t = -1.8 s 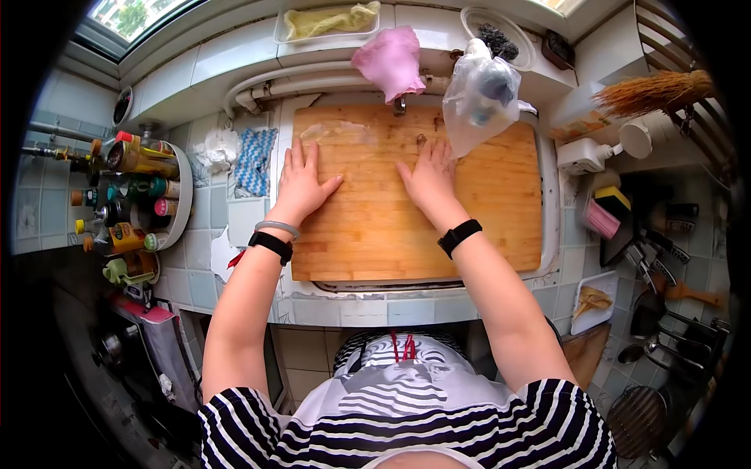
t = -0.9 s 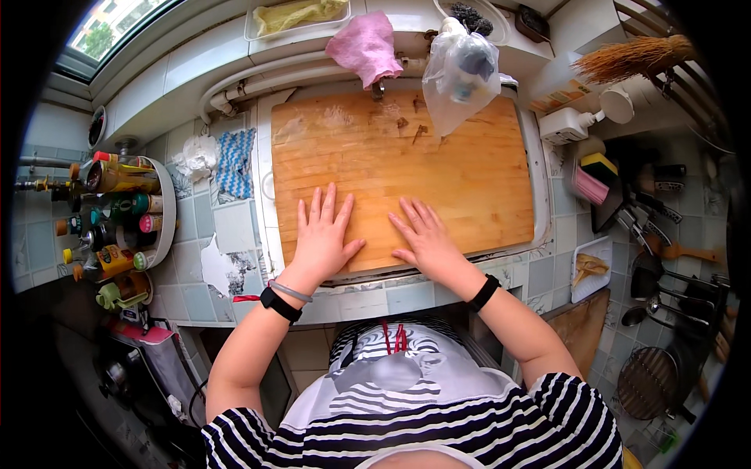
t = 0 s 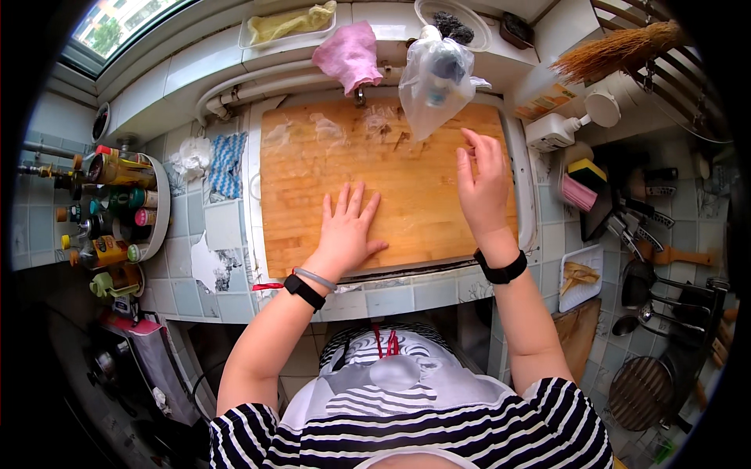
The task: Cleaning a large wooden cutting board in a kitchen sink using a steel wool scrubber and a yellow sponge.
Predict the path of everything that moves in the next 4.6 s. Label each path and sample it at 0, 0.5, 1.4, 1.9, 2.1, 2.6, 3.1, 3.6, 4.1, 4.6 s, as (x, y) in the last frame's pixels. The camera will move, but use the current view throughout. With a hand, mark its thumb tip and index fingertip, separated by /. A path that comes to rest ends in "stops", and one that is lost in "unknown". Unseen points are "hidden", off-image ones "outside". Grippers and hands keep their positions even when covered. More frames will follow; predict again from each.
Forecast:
steel wool scrubber: (453, 28) (453, 28) (453, 28) (453, 28) (453, 28) (454, 19) (498, 121) (547, 121) (582, 85) (583, 79)
left hand: (383, 241)/(376, 196) (379, 229)/(375, 192) (368, 227)/(367, 189) (356, 234)/(352, 195) (352, 239)/(347, 203) (347, 244)/(340, 209) (483, 156)/(478, 155) (540, 109)/(539, 108) (576, 81)/(565, 72) (576, 78)/(566, 68)
right hand: (461, 152)/(464, 136) (459, 116)/(463, 98) (484, 206)/(491, 187) (498, 133)/(497, 128) (487, 61)/(484, 57) (463, 33)/(459, 28) (518, 137)/(516, 131) (592, 97)/(586, 93) (591, 54)/(589, 55) (587, 55)/(585, 55)

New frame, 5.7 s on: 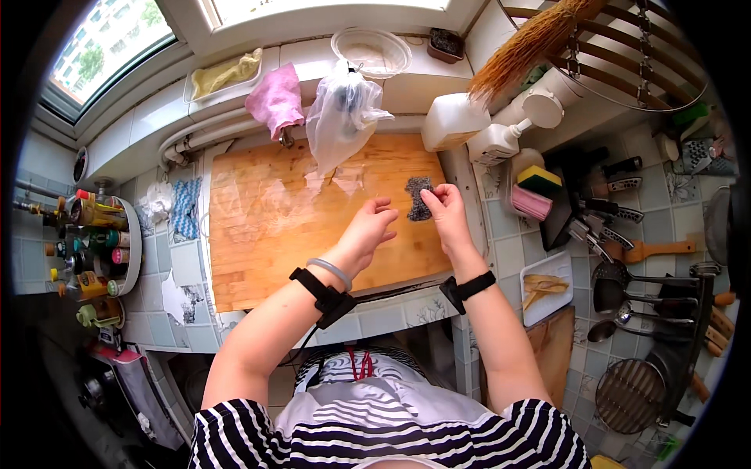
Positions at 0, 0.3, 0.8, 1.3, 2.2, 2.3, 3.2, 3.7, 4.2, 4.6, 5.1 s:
steel wool scrubber: (419, 198) (411, 207) (398, 222) (373, 214) (260, 263) (262, 264) hidden hidden hidden (261, 266) (263, 263)
white detergent bottle with orange label: (453, 122) (453, 122) (453, 122) (453, 122) (453, 122) (399, 160) (403, 161) (455, 124) (474, 106) (460, 108) (460, 108)
left hand: (394, 208)/(391, 202) (315, 230)/(313, 214) (276, 270)/(277, 242) (231, 265)/(206, 239) (251, 272)/(247, 251) (252, 272)/(248, 253) unknown
right hand: (423, 191)/(431, 188) (402, 210)/(415, 201) (398, 229)/(400, 215) (378, 217)/(375, 205) (307, 227)/(300, 208) (346, 189)/(346, 171) (405, 177)/(406, 157) (481, 95)/(495, 93) (509, 75)/(522, 63) (468, 119)/(478, 102) (423, 212)/(437, 210)

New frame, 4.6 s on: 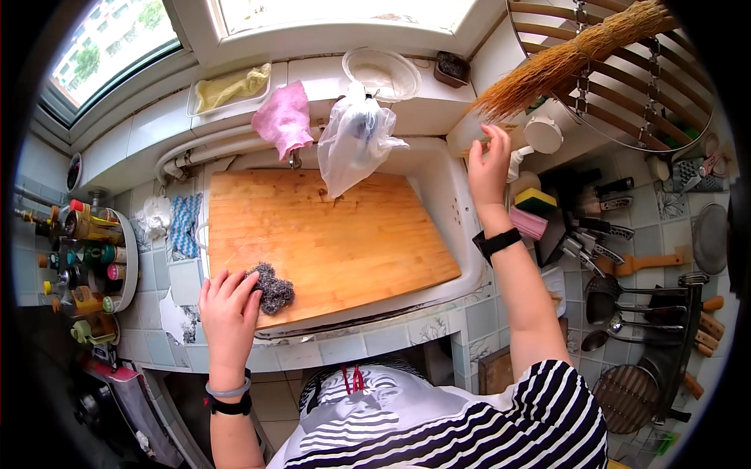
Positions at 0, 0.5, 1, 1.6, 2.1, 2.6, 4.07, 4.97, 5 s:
large wooden cutting board: (329, 244) (329, 237) (320, 238) (325, 252) (311, 265) (319, 257) (341, 235) stops
steel wool scrubber: (271, 288) (275, 285) (274, 279) (339, 274) (381, 254) (438, 231) (455, 213) (438, 242) (438, 243)
left hand: (256, 295)/(253, 278) (261, 292)/(257, 273) (235, 282)/(215, 256) (240, 308)/(232, 288) (222, 326)/(215, 304) (220, 326)/(212, 301) (254, 309)/(240, 290) stops
right hand: (474, 144)/(485, 128) (424, 232)/(437, 230) (278, 298)/(263, 270) (340, 288)/(338, 262) (377, 267)/(377, 244) (429, 224)/(435, 224) (445, 220)/(460, 200) (422, 252)/(424, 241) (436, 249)/(439, 238)

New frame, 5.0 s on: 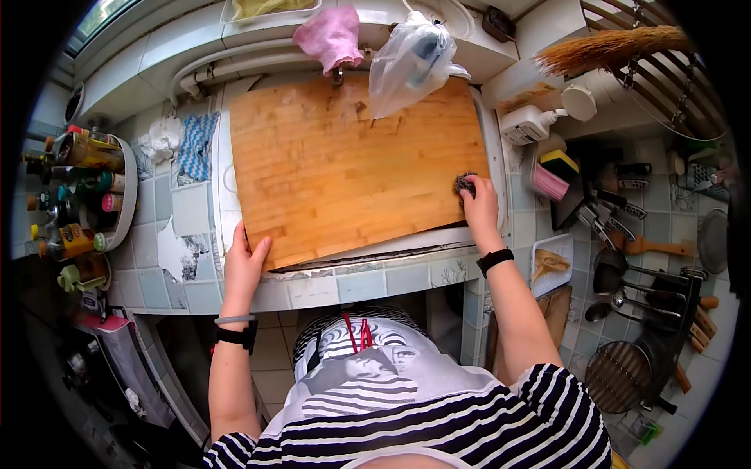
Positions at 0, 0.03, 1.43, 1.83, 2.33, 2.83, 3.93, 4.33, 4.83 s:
steel wool scrubber: (465, 185) (464, 187) (317, 194) (414, 164) (482, 168) (486, 186) (497, 181) (450, 159) (412, 120)
left hand: (266, 241)/(248, 222) (267, 241)/(249, 222) (268, 237)/(248, 218) (268, 237)/(250, 217) (264, 239)/(245, 221) (260, 237)/(242, 224) (277, 235)/(253, 230) (288, 241)/(246, 211) (287, 244)/(248, 212)
right hand: (447, 194)/(451, 183) (461, 192)/(465, 182) (329, 206)/(322, 193) (410, 174)/(413, 160) (478, 172)/(484, 163) (481, 188)/(491, 178) (491, 181)/(501, 173) (449, 167)/(455, 156) (415, 129)/(412, 117)

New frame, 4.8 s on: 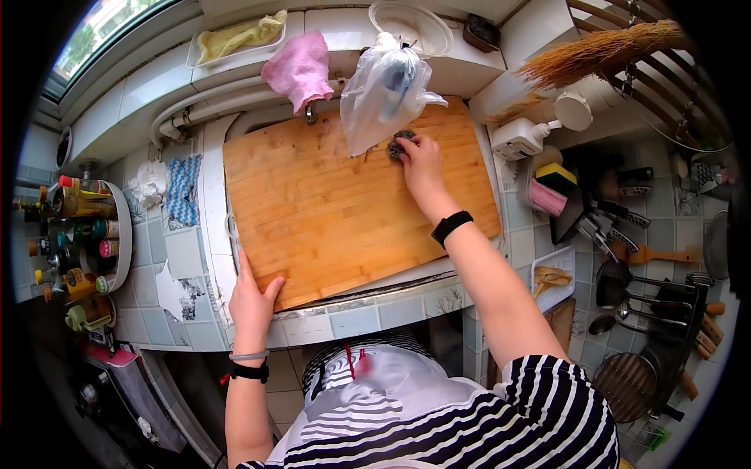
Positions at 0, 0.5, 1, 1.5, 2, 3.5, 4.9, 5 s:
steel wool scrubber: (401, 145) (440, 114) (449, 108) (461, 130) (458, 114) (469, 163) (343, 230) (332, 239)
right hand: (405, 155)/(401, 142) (444, 122)/(442, 108) (453, 115)/(450, 108) (465, 137)/(463, 126) (463, 122)/(459, 112) (471, 167)/(470, 157) (342, 246)/(341, 235) (344, 253)/(342, 243)

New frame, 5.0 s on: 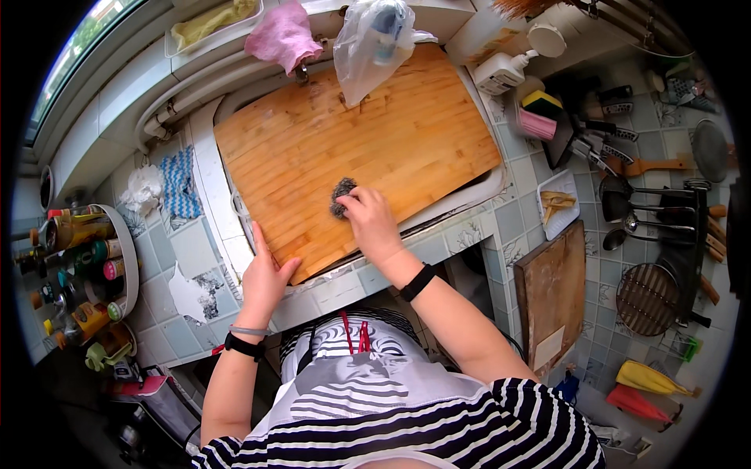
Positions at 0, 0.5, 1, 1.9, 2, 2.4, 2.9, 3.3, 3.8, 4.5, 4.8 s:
steel wool scrubber: (343, 197) (325, 216) (338, 224) (470, 153) (454, 154) (483, 142) (485, 143) (467, 157) (496, 157) (397, 157) (453, 142)
right hand: (358, 208)/(354, 198) (343, 226)/(336, 217) (354, 236)/(348, 226) (456, 163)/(458, 152) (449, 163)/(451, 153) (481, 148)/(484, 140) (475, 149)/(477, 140) (458, 167)/(461, 157) (488, 163)/(494, 153) (398, 172)/(401, 160) (442, 153)/(446, 144)

